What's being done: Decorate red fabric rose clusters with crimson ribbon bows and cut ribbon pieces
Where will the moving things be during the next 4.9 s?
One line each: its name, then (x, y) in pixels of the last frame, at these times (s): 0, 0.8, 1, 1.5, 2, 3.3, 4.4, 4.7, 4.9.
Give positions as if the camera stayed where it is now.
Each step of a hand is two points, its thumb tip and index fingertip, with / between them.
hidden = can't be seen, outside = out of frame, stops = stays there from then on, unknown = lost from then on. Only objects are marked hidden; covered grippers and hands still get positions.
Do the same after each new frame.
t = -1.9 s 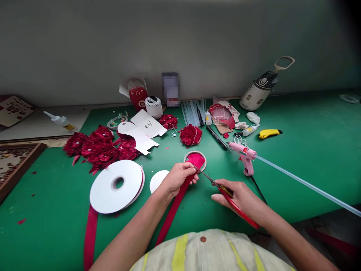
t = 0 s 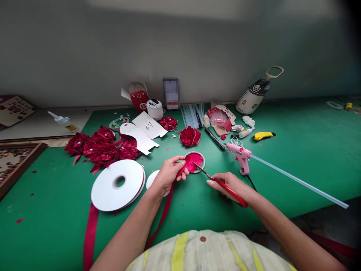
red and yellow handled scissors: (215, 181) (219, 181) (220, 180) (217, 180) (217, 178) (224, 176) (221, 173) (222, 174) (225, 181)
long crimson ribbon: (173, 184) (181, 182) (182, 181) (180, 179) (181, 181) (174, 185) (181, 182) (176, 188) (178, 190)
left hand: (188, 161)/(189, 160) (189, 160)/(187, 163) (188, 160)/(187, 162) (184, 157)/(183, 159) (190, 160)/(189, 163) (184, 156)/(182, 157) (191, 163)/(190, 166) (192, 163)/(188, 168) (194, 164)/(191, 171)
right hand: (209, 182)/(218, 191) (214, 183)/(221, 192) (214, 182)/(222, 190) (212, 181)/(222, 190) (213, 180)/(223, 189) (220, 178)/(226, 187) (215, 176)/(224, 185) (216, 178)/(223, 185) (219, 184)/(220, 187)

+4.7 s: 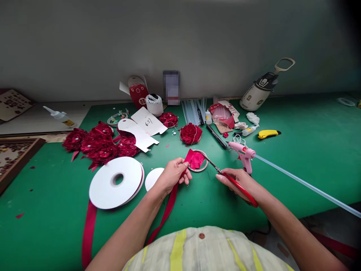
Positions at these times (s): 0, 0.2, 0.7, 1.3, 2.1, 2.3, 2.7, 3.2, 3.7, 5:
red and yellow handled scissors: (223, 175) (226, 182) (219, 181) (217, 179) (225, 176) (219, 165) (207, 153) (227, 186) (217, 180) (224, 171)
long crimson ribbon: (175, 188) (177, 190) (177, 192) (176, 191) (181, 179) (187, 184) (175, 189) (173, 190) (173, 192) (182, 187)
left hand: (192, 162)/(188, 168) (194, 163)/(191, 170) (196, 165)/(197, 170) (196, 164)/(197, 170) (191, 162)/(191, 163) (201, 167)/(199, 169) (197, 168)/(193, 174) (195, 165)/(190, 172) (195, 166)/(192, 173) (198, 167)/(196, 174)
right hand: (217, 178)/(224, 185) (219, 185)/(221, 187) (213, 187)/(215, 188) (211, 185)/(213, 186) (216, 178)/(215, 175) (209, 171)/(208, 161) (202, 157)/(199, 149) (220, 192)/(220, 189) (210, 185)/(211, 185) (214, 175)/(212, 171)

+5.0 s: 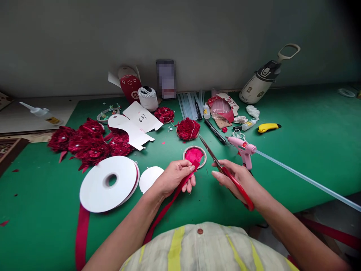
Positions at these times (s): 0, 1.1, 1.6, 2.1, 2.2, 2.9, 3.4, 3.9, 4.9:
red and yellow handled scissors: (223, 169) (222, 184) (218, 181) (221, 176) (223, 173) (208, 153) (221, 182) (219, 182) (215, 161)
long crimson ribbon: (180, 187) (178, 187) (178, 184) (176, 183) (172, 181) (177, 188) (168, 201) (167, 200) (199, 173)
left hand: (196, 166)/(194, 173) (196, 165)/(193, 171) (195, 165)/(192, 171) (192, 161)/(188, 168) (189, 158)/(186, 164) (198, 166)/(193, 173) (197, 162)/(195, 168) (196, 162)/(194, 169) (204, 175)/(201, 176)
right hand: (213, 174)/(211, 168) (215, 193)/(215, 190) (209, 187)/(210, 186) (213, 181)/(215, 181) (215, 177)/(215, 174) (202, 158)/(200, 148) (214, 188)/(215, 186) (211, 188)/(211, 186) (207, 166)/(204, 154)

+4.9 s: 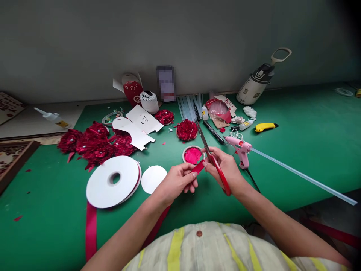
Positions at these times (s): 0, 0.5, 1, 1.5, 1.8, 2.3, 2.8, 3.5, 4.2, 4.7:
red and yellow handled scissors: (212, 158) (223, 178) (215, 178) (217, 176) (224, 162) (211, 153) (214, 152) (215, 151) (215, 149) (225, 169)
long crimson ribbon: (196, 169) (168, 194) (169, 195) (170, 194) (167, 200) (195, 169) (183, 186) (205, 165) (197, 162) (192, 163)
left hand: (201, 171)/(199, 173) (190, 160)/(187, 167) (192, 162)/(191, 168) (192, 160)/(190, 166) (195, 163)/(193, 170) (197, 175)/(198, 168) (199, 168)/(200, 177) (206, 180)/(203, 166) (200, 164)/(197, 171) (195, 162)/(193, 170)
right hand: (204, 163)/(201, 152) (213, 179)/(213, 175) (208, 183)/(208, 181) (209, 178)/(211, 180) (213, 168)/(212, 161) (204, 160)/(202, 152) (207, 163)/(205, 149) (209, 160)/(207, 150) (205, 155)/(207, 148) (214, 171)/(217, 164)

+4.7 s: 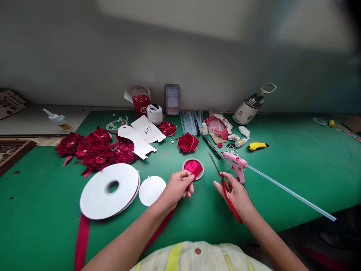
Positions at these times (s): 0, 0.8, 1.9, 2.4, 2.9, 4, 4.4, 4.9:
red and yellow handled scissors: (224, 183) (216, 182) stops
long crimson ribbon: (193, 175) (169, 213) (170, 211) (169, 213) (167, 213) (167, 215) (167, 217) (169, 214)
small glue bottle with yellow label: (205, 129) (205, 129) (205, 129) (202, 129) (237, 95) hidden hidden hidden
right hand: (215, 184)/(217, 178) (219, 189)/(221, 179) (224, 195)/(224, 189) (199, 121)/(202, 118) (257, 94)/(256, 93) (338, 224)/(336, 232) (253, 152)/(250, 145) (243, 138)/(243, 134)

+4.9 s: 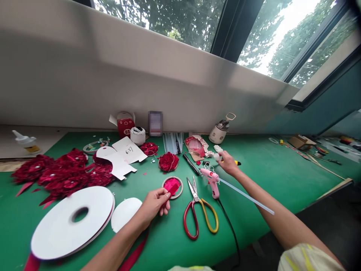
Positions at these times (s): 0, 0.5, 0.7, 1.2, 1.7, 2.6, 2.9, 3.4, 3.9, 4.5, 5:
red and yellow handled scissors: (197, 202) (197, 202) (197, 202) (197, 202) (197, 202) (197, 205) (206, 205) (197, 211) (195, 211) (191, 210) (192, 207)
long crimson ribbon: (144, 239) (146, 239) (145, 240) (146, 238) (146, 237) (142, 248) (143, 248) (132, 251) (161, 208) (164, 202) (164, 201)
small glue bottle with yellow label: (217, 157) (243, 168) (244, 168) (256, 197) (270, 164) hidden hidden hidden hidden hidden hidden
left hand: (173, 192)/(169, 200) (174, 192)/(170, 199) (174, 191)/(171, 199) (174, 191)/(170, 199) (175, 192)/(170, 200) (165, 194)/(164, 199) (165, 195)/(164, 199) (170, 190)/(169, 196) stops
right hand: (216, 156)/(217, 153) (247, 168)/(243, 165) (247, 169)/(245, 165) (260, 185)/(257, 186) (254, 190)/(253, 191) (199, 220)/(201, 202) (201, 224)/(202, 206) (194, 225)/(189, 214) (190, 218)/(190, 218) (188, 217)/(186, 216) (187, 213)/(190, 217)

